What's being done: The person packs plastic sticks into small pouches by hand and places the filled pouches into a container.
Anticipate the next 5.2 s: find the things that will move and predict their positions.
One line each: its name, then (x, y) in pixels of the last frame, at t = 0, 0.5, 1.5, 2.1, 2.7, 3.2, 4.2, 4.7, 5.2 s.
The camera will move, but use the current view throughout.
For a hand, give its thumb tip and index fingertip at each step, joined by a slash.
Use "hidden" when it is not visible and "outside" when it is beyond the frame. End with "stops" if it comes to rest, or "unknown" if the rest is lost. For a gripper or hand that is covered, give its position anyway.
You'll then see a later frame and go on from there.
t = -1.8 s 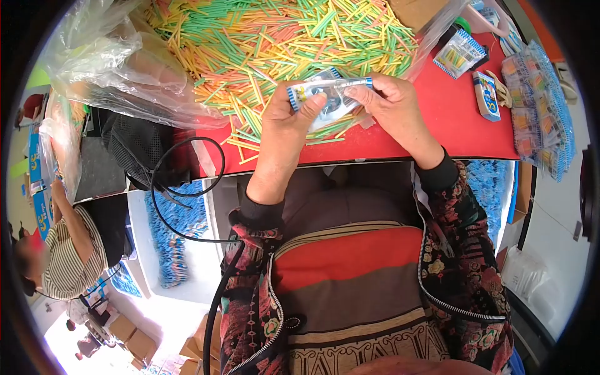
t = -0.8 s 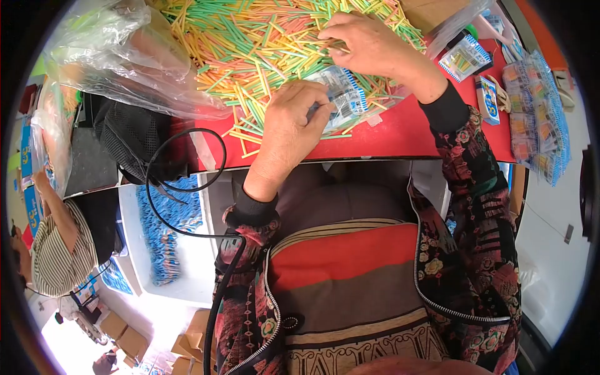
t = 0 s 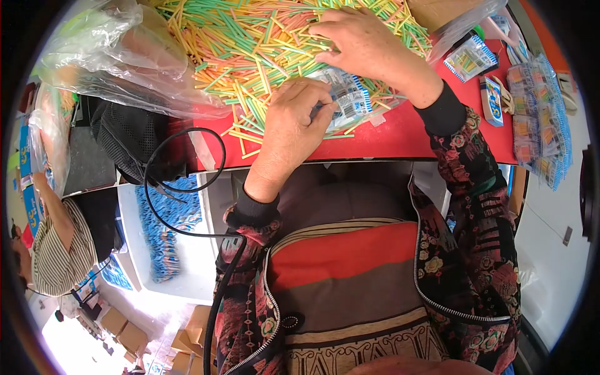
small blue and white plastic pouch: (328, 91) (329, 94) (329, 91) (330, 91) (282, 41) (291, 41) (299, 46) (283, 52) (274, 57)
bunch of colored plastic sticks: hidden hidden (301, 36) hidden hidden hidden hidden (329, 37) (321, 42)
left hand: (332, 108)/(325, 103) (332, 107)/(326, 104) (331, 108)/(324, 105) (329, 107)/(323, 105) (276, 54)/(279, 49) (280, 53)/(287, 46) (291, 53)/(301, 43) (273, 58)/(291, 39) (264, 63)/(279, 48)
right hand: (318, 52)/(319, 28) (314, 47)/(307, 37) (307, 39)/(305, 27) outside outside (322, 15)/(315, 3) (328, 2)/outside outside outside

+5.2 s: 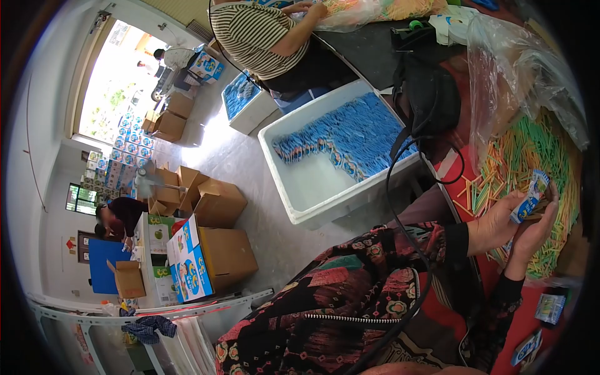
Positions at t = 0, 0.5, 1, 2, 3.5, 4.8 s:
small blue and white plastic pouch: (531, 197) (526, 195) (524, 194) (533, 205) (517, 218) (521, 225)
bunch of colored plastic sticks: (536, 212) (535, 208) (533, 205) (542, 223) (543, 256) (549, 252)
left hand: (527, 194)/(534, 197) (521, 193)/(526, 194) (519, 193)/(524, 192) (529, 201)/(541, 203) (517, 211)/(525, 215) (517, 217)/(517, 213)
right hand: (556, 204)/(552, 182) (535, 202)/(547, 183) (524, 218)/(543, 178) (557, 217)/(555, 202) (551, 241)/(543, 240) (547, 231)/(542, 224)

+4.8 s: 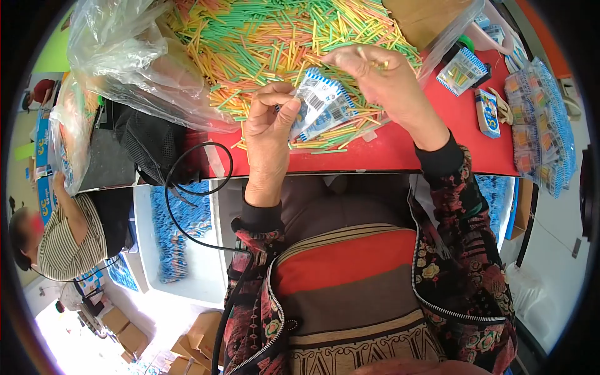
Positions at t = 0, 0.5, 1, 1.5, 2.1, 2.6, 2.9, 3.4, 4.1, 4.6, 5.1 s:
small blue and white plastic pouch: (311, 98) (318, 105) (320, 108) (329, 105) (312, 98) (326, 102) (329, 107) (332, 108) (324, 99) (329, 73) (341, 89)
bunch of colored plastic sticks: (377, 66) (374, 77) (375, 84) (368, 95) (373, 65) (359, 53) (355, 63) (352, 72) (333, 78) (325, 80) (339, 97)
left hand: (297, 103)/(291, 101) (305, 108)/(295, 104) (311, 110)/(303, 103) (323, 116)/(318, 110) (296, 101)/(293, 99) (306, 103)/(304, 103) (313, 106)/(312, 105) (317, 107)/(315, 106) (306, 99)/(307, 99) (317, 92)/(307, 75) (324, 94)/(325, 88)
right hand: (338, 61)/(329, 63) (340, 86)/(331, 80) (350, 92)/(340, 85) (350, 109)/(342, 101) (370, 27)/(352, 43) (386, 12)/(348, 23) (388, 27)/(345, 36) (384, 43)/(350, 51) (319, 64)/(305, 67) (336, 63)/(330, 30) (349, 83)/(341, 62)

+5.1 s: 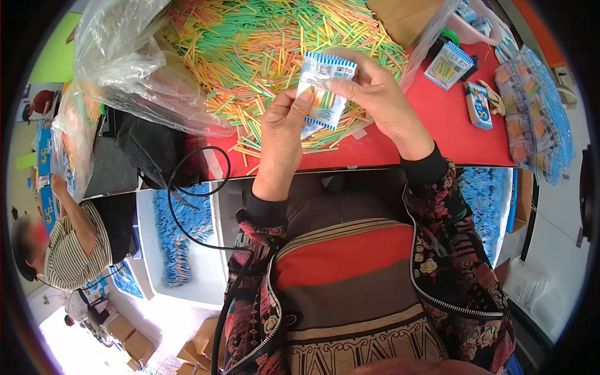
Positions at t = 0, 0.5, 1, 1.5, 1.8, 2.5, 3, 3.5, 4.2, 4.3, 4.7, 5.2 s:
small blue and white plastic pouch: (324, 90) (392, 100) (448, 69) (446, 67) stops
bunch of colored plastic sticks: (323, 97) (387, 106) (444, 74) stops
small blue and white plastic pouch: hidden hidden (311, 110) (311, 110) (311, 110) (311, 110) (311, 110) (321, 102) (319, 98) (314, 83) (317, 79) (327, 72)
left hand: (310, 96)/(312, 91) (350, 108)/(352, 94) (380, 238)/(401, 222) (441, 282)/(475, 278) (469, 288)/(498, 295) (398, 176)/(411, 165) (312, 109)/(306, 101) (316, 103)/(306, 95) (312, 102)/(301, 87) (310, 93)/(292, 72) (307, 80)/(285, 58) (306, 72)/(289, 55)
right hand: (331, 83)/(324, 65) (396, 105)/(388, 101) (445, 75)/(446, 78) (450, 76)/(465, 73) (460, 77)/(471, 68) (426, 86)/(424, 73) (334, 103)/(332, 95) (350, 108)/(352, 105) (333, 89)/(333, 84) (336, 80)/(335, 74) (337, 67)/(335, 61) (344, 61)/(349, 64)

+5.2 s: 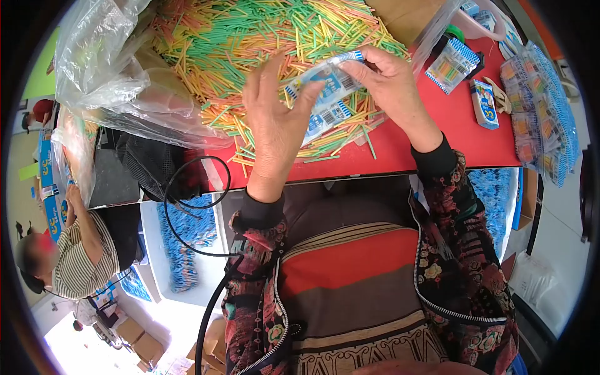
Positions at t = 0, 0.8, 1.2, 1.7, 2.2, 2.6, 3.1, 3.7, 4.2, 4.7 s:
small blue and white plastic pouch: (324, 81) (322, 99) (316, 100) (315, 97) (306, 98) (290, 88) (291, 77) (285, 85) (275, 93) (248, 93)
bunch of colored plastic sticks: hidden hidden hidden hidden (329, 16) outside (322, 61) (317, 69) (325, 58) (341, 70)
left hand: (303, 79)/(283, 62) (313, 104)/(311, 104) (307, 107)/(305, 107) (307, 105)/(305, 104) (300, 104)/(300, 103) (281, 96)/(286, 98) (280, 79)/(296, 58) (277, 91)/(287, 78) (270, 91)/(287, 66) (236, 95)/(253, 64)
right hand: (343, 65)/(349, 68) (337, 65)/(343, 62) (330, 21)/(334, 9) (325, 23)/(334, 12) (328, 22)/(335, 13) (340, 6)/(342, 9) (318, 35)/(311, 44) (320, 46)/(307, 48) (314, 53)/(300, 55) (322, 70)/(321, 87)

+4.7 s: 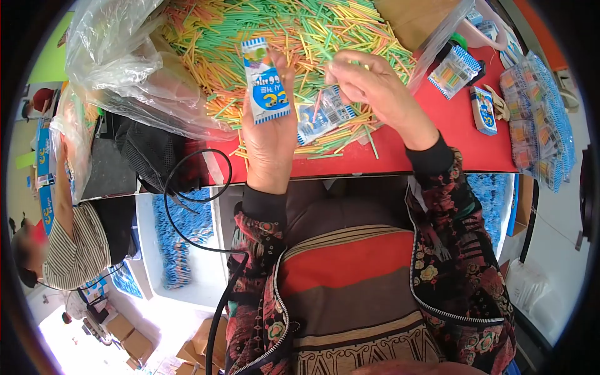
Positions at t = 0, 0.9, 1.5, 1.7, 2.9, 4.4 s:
small blue and white plastic pouch: (264, 81) (308, 74) (317, 89) (308, 85) (304, 88) (329, 110)
bunch of colored plastic sticks: (352, 67) (361, 63) (363, 58) (360, 63) (345, 76) (357, 100)
left hand: (248, 85)/(264, 58) (289, 75)/(295, 73) (304, 91)/(307, 88) (297, 89)/(301, 84) (288, 89)/(301, 83) (323, 114)/(321, 108)
right hand: (334, 66)/(331, 83) (358, 47)/(361, 68) (364, 28)/(347, 36) (362, 33)/(346, 38) (325, 66)/(315, 76) (347, 109)/(333, 100)

